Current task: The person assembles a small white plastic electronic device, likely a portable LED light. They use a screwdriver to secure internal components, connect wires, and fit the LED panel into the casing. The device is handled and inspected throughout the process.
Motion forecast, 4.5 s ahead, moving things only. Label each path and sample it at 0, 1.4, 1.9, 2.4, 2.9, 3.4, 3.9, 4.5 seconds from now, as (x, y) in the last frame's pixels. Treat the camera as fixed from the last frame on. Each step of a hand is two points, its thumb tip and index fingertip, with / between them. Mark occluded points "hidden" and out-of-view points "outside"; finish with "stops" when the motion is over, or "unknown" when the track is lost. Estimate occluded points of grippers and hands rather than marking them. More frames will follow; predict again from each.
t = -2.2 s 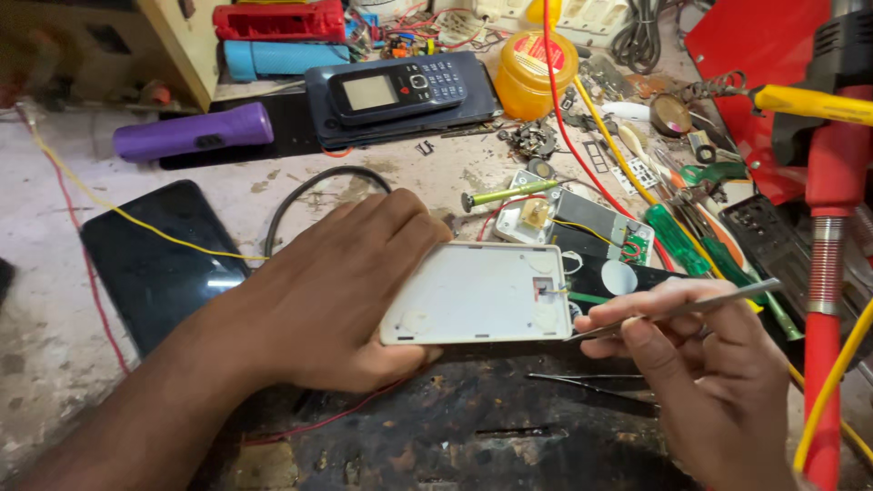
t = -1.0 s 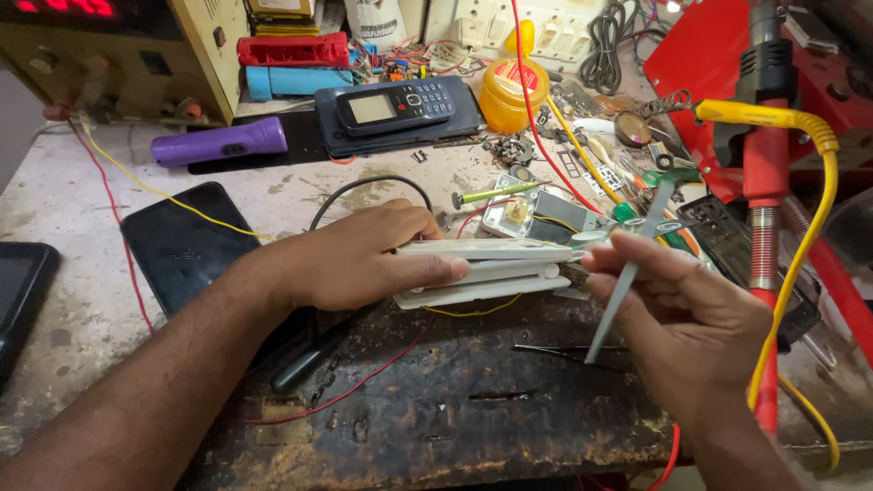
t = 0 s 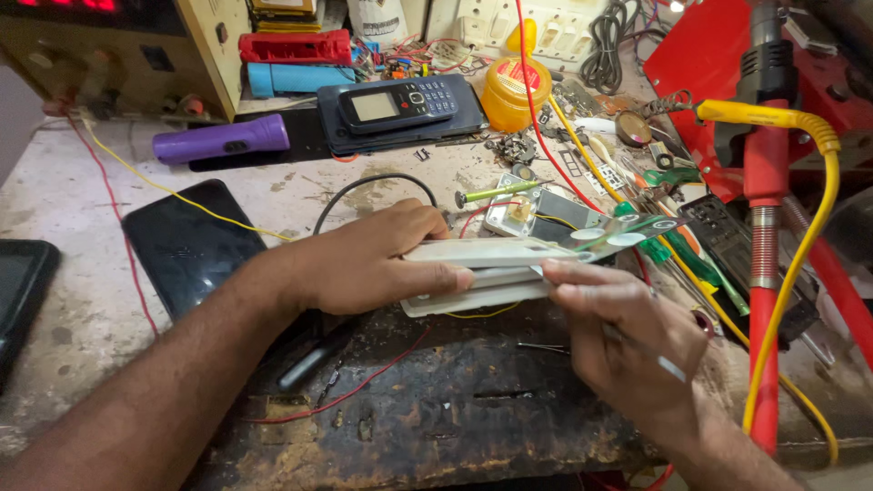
silver metal tweezers: (614, 327) (623, 310) (624, 295) (665, 294) (620, 341) (629, 341) (642, 326) (626, 300)
black and green LED circuit board: (625, 233) (604, 215) stops
left hand: (463, 278)/(439, 255) (531, 276)/(453, 282) (529, 277)/(467, 268) (531, 271)/(472, 272) (525, 275)/(472, 267) (532, 283)/(473, 268) (537, 289)/(475, 280) (533, 288)/(469, 279)
right hand: (567, 286)/(578, 287) (586, 270)/(601, 270) (579, 261)/(588, 257) (609, 281)/(627, 274) (601, 298)/(589, 303) (591, 299)/(589, 303) (593, 289)/(597, 289) (579, 265)/(594, 271)

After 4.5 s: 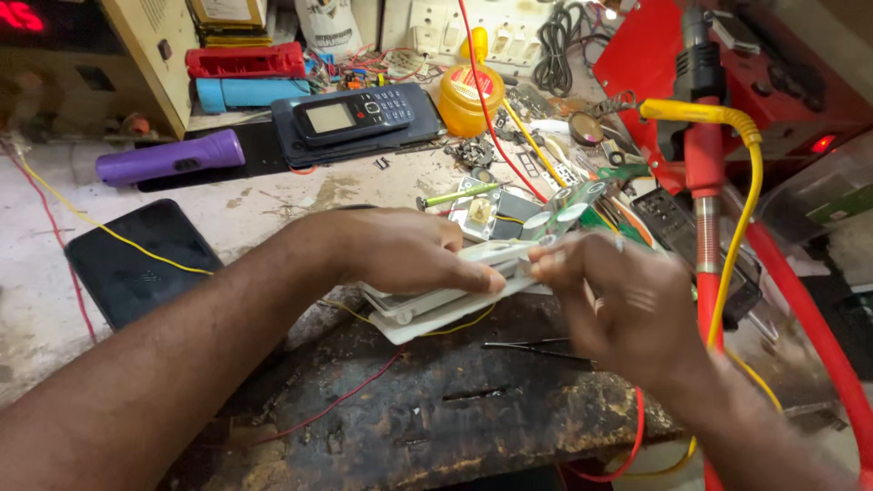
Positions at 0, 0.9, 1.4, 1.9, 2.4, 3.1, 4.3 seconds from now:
white plastic lamp casing: (454, 291) (452, 292) (477, 301) (475, 287) (480, 287) (471, 296) (447, 307)
silver metal tweezers: (589, 293) (558, 342) (543, 366) hidden hidden hidden (555, 332)
black and green LED circuit board: (562, 211) (557, 207) (541, 224) (534, 210) (533, 206) (537, 231) (546, 262)
left hand: (501, 288)/(442, 283) (496, 292)/(442, 273) (501, 325)/(437, 248) (498, 322)/(438, 247) (494, 327)/(447, 241) (481, 339)/(429, 264) (446, 355)/(427, 268)
right hand: (544, 263)/(559, 268) (556, 306)/(536, 277) (566, 335)/(541, 310) (526, 298)/(512, 306) (518, 290)/(511, 316) (519, 317)/(520, 338) (603, 238)/(605, 216)

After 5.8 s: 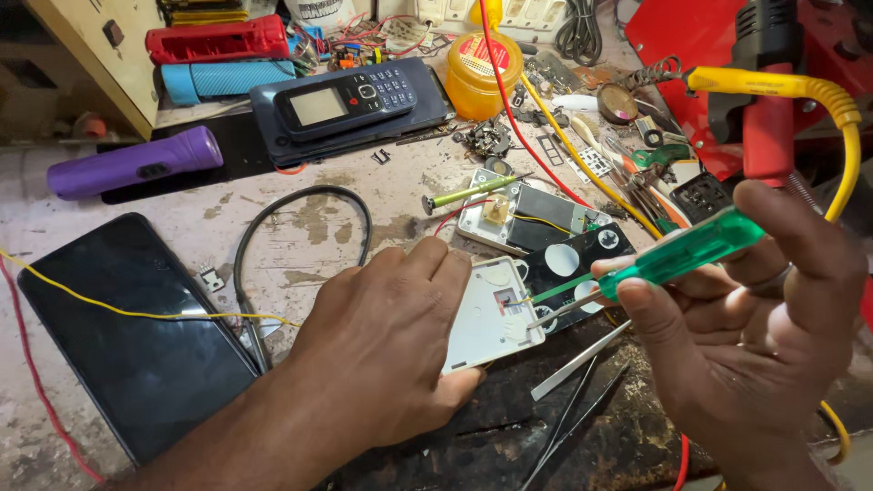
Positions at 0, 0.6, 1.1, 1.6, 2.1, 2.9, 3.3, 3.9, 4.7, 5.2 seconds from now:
green-handled screwdriver: (668, 261) (632, 280) (634, 274) (639, 271) (642, 275) (634, 258) (638, 264) (690, 202) (639, 176) (598, 204)
right hand: (630, 288)/(742, 207) (661, 273)/(715, 213) (696, 271)/(694, 219) (647, 284)/(726, 217) (680, 263)/(705, 208) (693, 288)/(699, 217) (661, 249)/(680, 183) (634, 246)/(760, 118) (595, 210)/(694, 121) (565, 241)/(624, 150)

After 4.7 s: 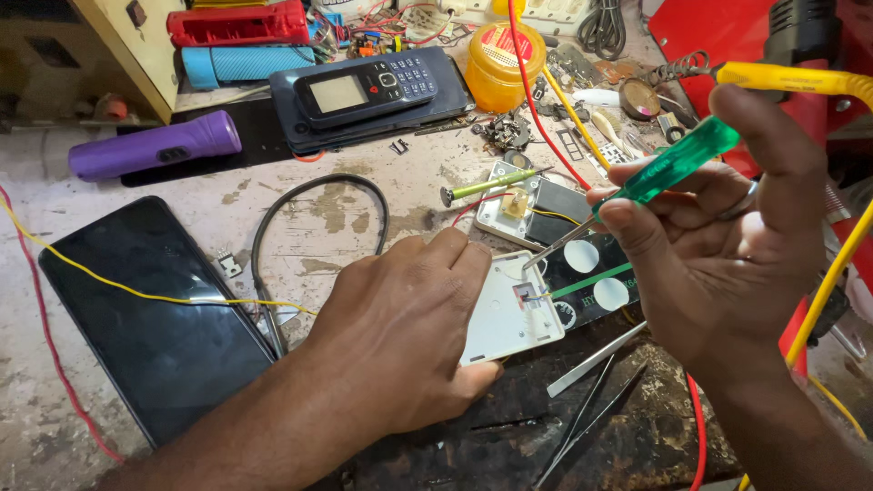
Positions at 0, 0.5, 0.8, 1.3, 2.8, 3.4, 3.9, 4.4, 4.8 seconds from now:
green-handled screwdriver: (660, 173) (618, 200) (645, 197) (662, 189) (622, 193) (626, 189) (622, 189) (625, 195) (669, 167)
left hand: (486, 377)/(462, 284) (488, 378)/(465, 285) (485, 379)/(464, 285) (487, 378)/(462, 287) (493, 379)/(471, 288) (496, 379)/(471, 286) (491, 376)/(475, 284) (488, 371)/(523, 246) (482, 376)/(516, 271)
right hand: (613, 207)/(723, 117) (583, 237)/(651, 145) (579, 233)/(725, 132) (585, 228)/(737, 131) (626, 183)/(690, 131) (638, 185)/(707, 132) (642, 181)/(674, 124) (668, 183)/(683, 130) (683, 156)/(749, 92)

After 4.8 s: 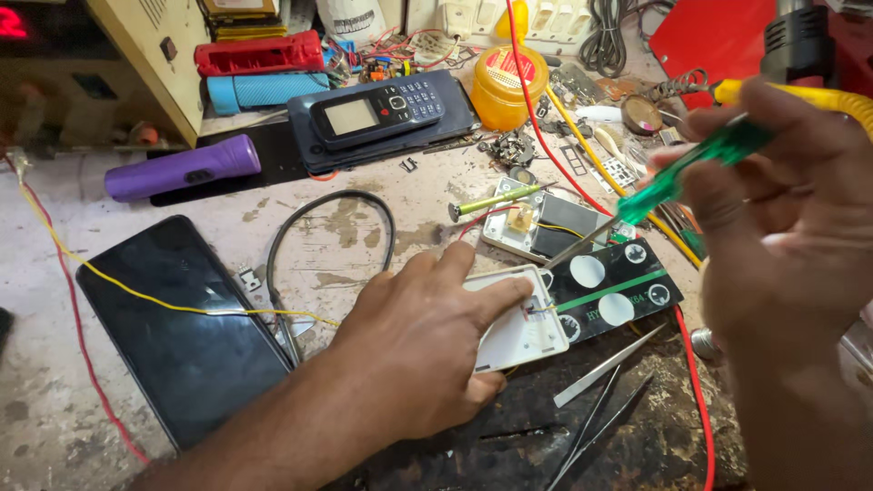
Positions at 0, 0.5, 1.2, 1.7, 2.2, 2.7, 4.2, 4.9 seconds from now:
green-handled screwdriver: (671, 181) (642, 198) (635, 236) (623, 226) (639, 228) (627, 208) (592, 258) (671, 204)
left hand: (492, 388)/(524, 283) (483, 404)/(514, 297) (486, 400)/(477, 298) (492, 396)/(479, 300) (497, 397)/(484, 298) (496, 395)/(484, 293) stops
right hand: (684, 171)/(746, 109) (646, 211)/(697, 146) (616, 256)/(718, 204) (659, 215)/(676, 159) (666, 211)/(694, 158) (668, 212)/(677, 157) (581, 272)/(562, 237) (615, 231)/(723, 131)

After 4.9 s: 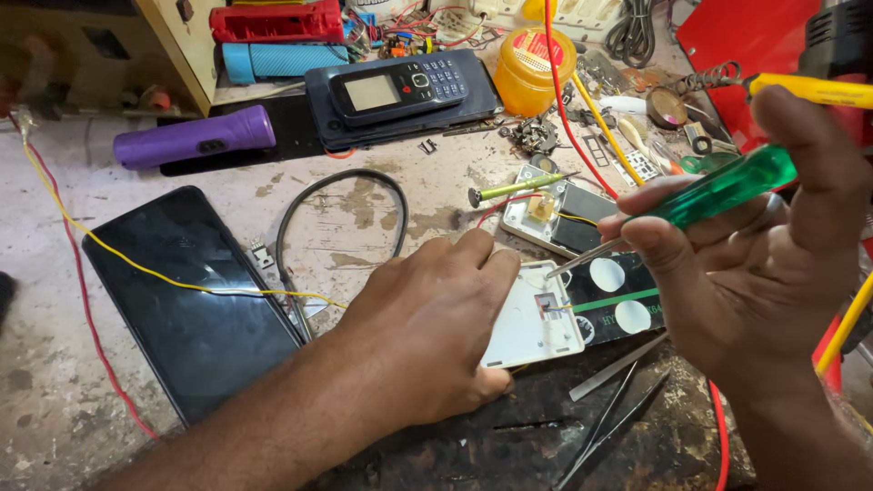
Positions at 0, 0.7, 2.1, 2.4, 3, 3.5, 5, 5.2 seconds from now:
white plastic lamp casing: (513, 318) (511, 317) (512, 315) (503, 310) (447, 278) (452, 242) (556, 314) (558, 317)
green-handled screwdriver: (696, 200) (653, 195) (643, 273) (704, 277) (737, 313) hidden (668, 247) (668, 247)
black and green LED circuit board: (621, 297) (621, 297) (621, 297) (616, 295) (555, 171) (555, 162) (578, 144) (578, 143)
left hand: (502, 390)/(497, 280) (500, 387)/(495, 278) (501, 382)/(494, 273) (514, 372)/(485, 284) (450, 210)/(489, 248) (451, 174)/(491, 213) (566, 276)/(564, 193) (568, 274)/(564, 193)
right hand: (634, 226)/(758, 127) (697, 214)/(715, 127) (589, 283)/(584, 261) (637, 269)/(631, 241) (672, 295)/(670, 269) (652, 238)/(645, 188) (572, 319)/(581, 203) (578, 320)/(575, 206)

